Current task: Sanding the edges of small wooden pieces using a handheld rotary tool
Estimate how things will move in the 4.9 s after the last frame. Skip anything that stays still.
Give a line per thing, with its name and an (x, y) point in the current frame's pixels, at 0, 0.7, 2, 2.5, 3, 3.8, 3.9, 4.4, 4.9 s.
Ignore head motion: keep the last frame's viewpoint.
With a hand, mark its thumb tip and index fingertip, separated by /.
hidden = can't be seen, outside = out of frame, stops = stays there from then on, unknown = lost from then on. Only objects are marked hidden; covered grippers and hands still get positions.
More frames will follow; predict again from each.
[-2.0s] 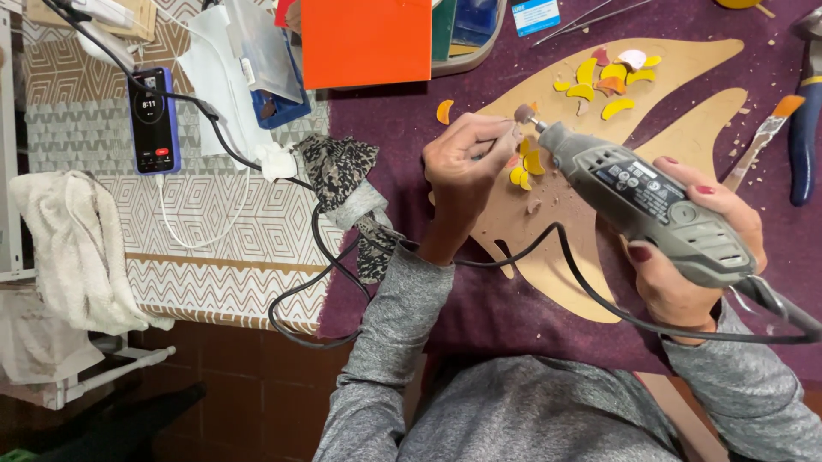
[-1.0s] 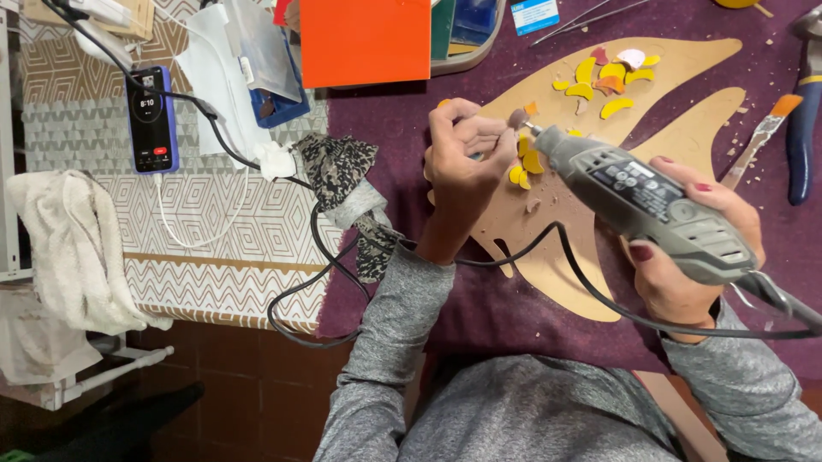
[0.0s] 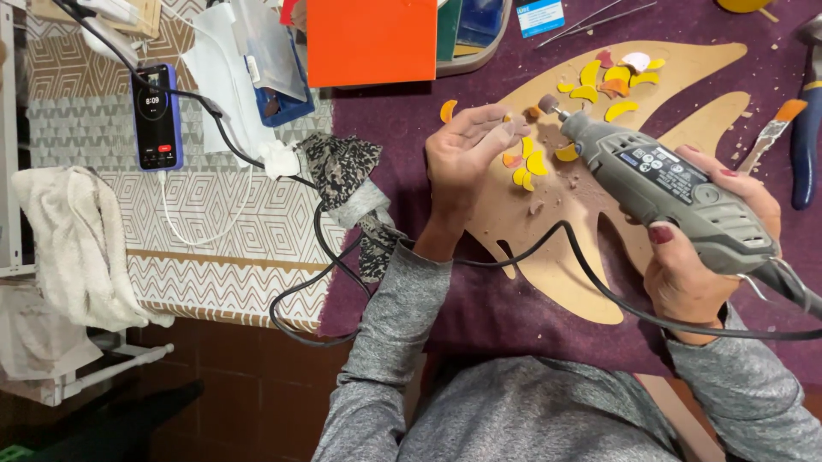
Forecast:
gray corded rotary tool: (665, 189) (653, 196) (652, 196) (647, 197) (651, 195) (647, 195) (654, 192) (663, 192) (624, 209)
left hand: (516, 126)/(510, 115) (520, 134)/(477, 114) (522, 134)/(483, 118) (522, 136)/(485, 117) (520, 134)/(483, 119) (520, 133)/(486, 117) (518, 129)/(491, 93) (517, 130)/(517, 119) (511, 128)/(511, 122)
right hand: (663, 226)/(723, 182) (653, 236)/(707, 184) (649, 232)/(701, 183) (645, 239)/(695, 188) (646, 235)/(699, 186) (643, 233)/(692, 182) (649, 230)/(700, 184) (659, 232)/(714, 181) (597, 259)/(663, 212)

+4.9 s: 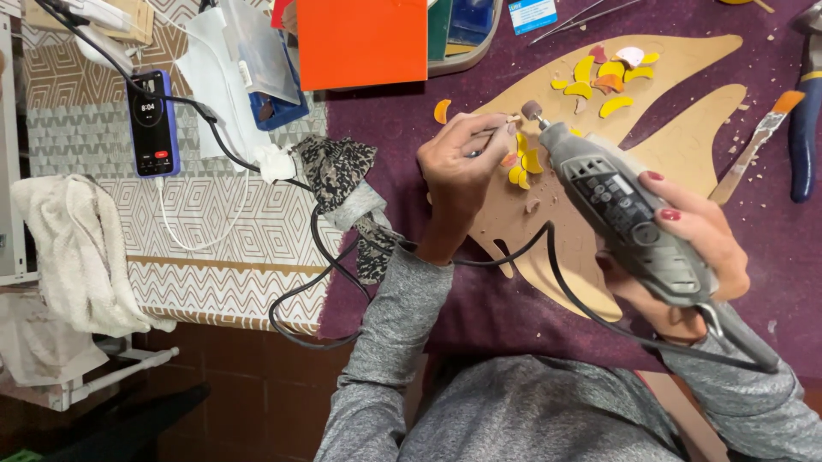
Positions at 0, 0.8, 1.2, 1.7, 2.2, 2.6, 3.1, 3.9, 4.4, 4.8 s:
left hand: (509, 128)/(508, 122) (507, 129)/(480, 125) (510, 128)/(479, 128) (510, 128)/(482, 131) stops
right hand: (596, 260)/(662, 213) (586, 263)/(651, 212) (586, 263)/(647, 213) (585, 262)/(645, 214) (582, 264)/(643, 214) (582, 262)/(643, 215) (582, 259)/(642, 213) (588, 263)/(650, 212) (585, 259)/(646, 213) (584, 258)/(644, 215)

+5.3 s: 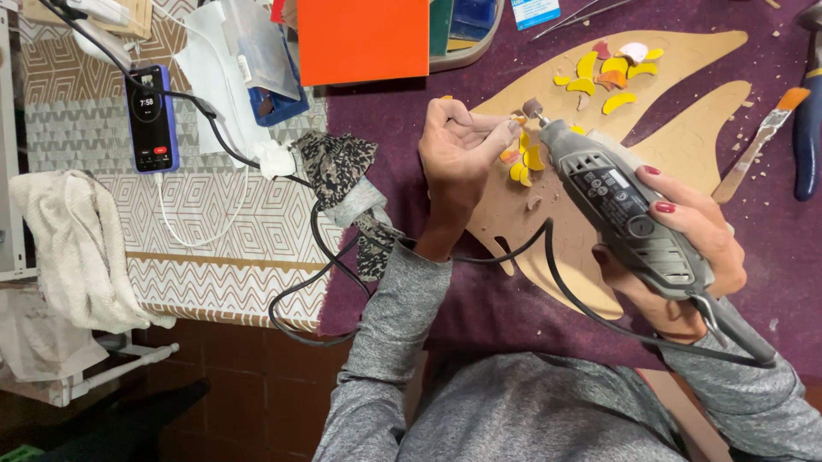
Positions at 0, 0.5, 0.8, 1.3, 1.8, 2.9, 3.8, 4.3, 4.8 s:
gray corded rotary tool: (623, 204) (613, 207) (632, 207) (610, 206) (610, 207) (637, 200) (611, 206) (681, 185) (726, 168)
small orange wooden piece: (519, 119) (515, 118) (500, 110) (515, 118) (516, 117) (519, 117) (519, 119) (523, 118) (559, 98)
left hand: (513, 125)/(470, 126) (509, 126)/(480, 128) (500, 119)/(464, 119) (510, 126)/(479, 127) (513, 125)/(486, 126) (513, 124)/(478, 125) (520, 126)/(491, 129) (519, 127)/(486, 112) (552, 99)/(561, 100)
right hand: (590, 252)/(656, 208) (586, 259)/(644, 213) (606, 262)/(668, 217) (580, 259)/(642, 211) (580, 259)/(642, 211) (603, 226)/(673, 207) (581, 260)/(642, 210) (658, 234)/(738, 197) (715, 218)/(784, 174)

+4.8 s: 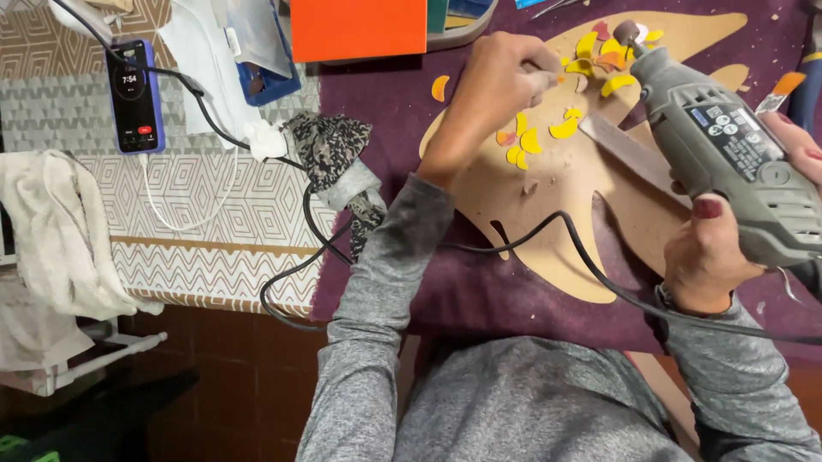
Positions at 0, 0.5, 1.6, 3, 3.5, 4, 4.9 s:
gray corded rotary tool: (730, 148) (731, 145) (581, 207) (564, 218) (576, 210) (571, 215) (624, 191)
small orange wooden crescent: (506, 137) (506, 137) (496, 101) (491, 105) (494, 105) (493, 109) (500, 102)
left hand: (551, 80)/(560, 81) (509, 123)/(492, 113) (491, 110)/(481, 95) (489, 115)/(472, 92) (486, 115)/(466, 92) (485, 116)/(470, 92) (505, 117)/(499, 107)
right hand: (716, 198)/(787, 153) (727, 194)/(778, 127) (599, 252)/(603, 232) (591, 251)/(583, 245) (560, 269)/(604, 242) (558, 274)/(603, 242) (601, 212)/(662, 309)

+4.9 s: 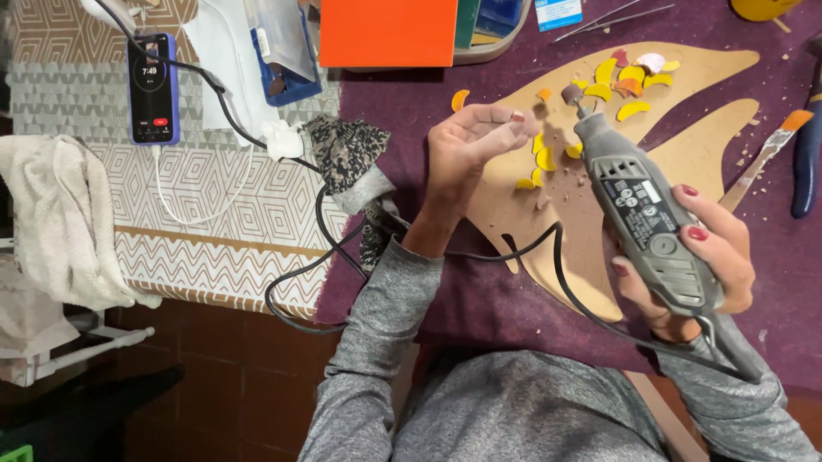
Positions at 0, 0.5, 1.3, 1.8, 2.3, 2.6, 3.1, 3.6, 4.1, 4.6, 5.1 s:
gray corded rotary tool: (642, 212) (624, 217) (615, 223) (671, 203) (741, 178) (740, 181) (739, 182) (741, 176) (729, 183) (628, 224) (610, 226)
small orange wooden crescent: (518, 117) (513, 115) (520, 120) (515, 107) hidden hidden hidden hidden (566, 105) (541, 113) (534, 112)
yellow wooden crescent: (574, 150) (574, 150) (574, 150) (574, 150) (574, 150) (578, 143) (584, 129) (595, 88) (589, 94) stops
left hand: (521, 132)/(515, 121) (513, 124)/(518, 107) (519, 132)/(481, 103) (508, 110)/(515, 102) (571, 132)/(558, 121) (578, 145)/(571, 140) (562, 125)/(568, 107) (592, 111)/(581, 121) (561, 120)/(570, 95) (539, 126)/(533, 121) (533, 119)/(486, 111)
right hand: (615, 230)/(680, 329) (656, 313)/(667, 238) (616, 290)/(656, 242) (646, 261)/(730, 242) (708, 231)/(810, 213) (701, 235)/(802, 215) (702, 235)/(799, 215) (702, 227)/(799, 206) (693, 235)/(787, 209) (603, 277)/(668, 255) (580, 279)/(649, 253)

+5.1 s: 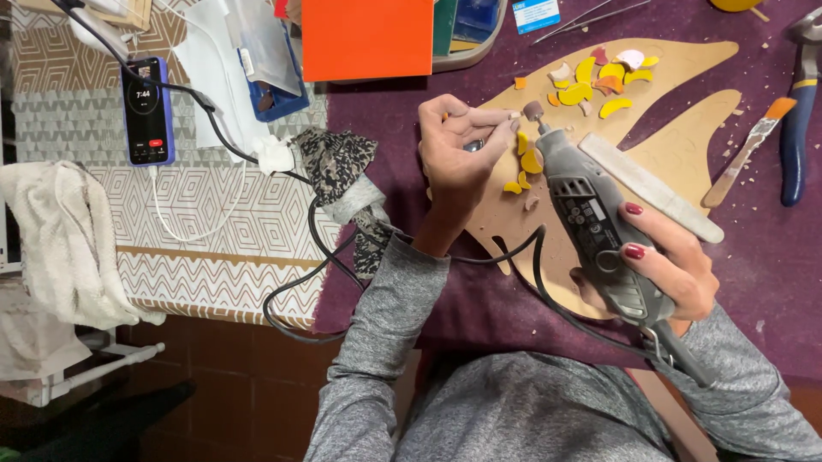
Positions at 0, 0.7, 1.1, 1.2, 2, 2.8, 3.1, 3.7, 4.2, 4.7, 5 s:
gray corded rotary tool: (596, 225) (585, 226) (583, 226) (581, 225) (579, 227) (577, 226) (577, 225) (576, 223) (591, 222) stops
right hand: (570, 279)/(634, 250) (565, 280)/(618, 249) (561, 280)/(614, 250) (562, 282)/(613, 251) (563, 283)/(609, 253) (563, 281)/(604, 252) (563, 280)/(602, 251) (561, 276)/(603, 247) (568, 273)/(626, 244) (564, 282)/(616, 251) (565, 275)/(619, 244)

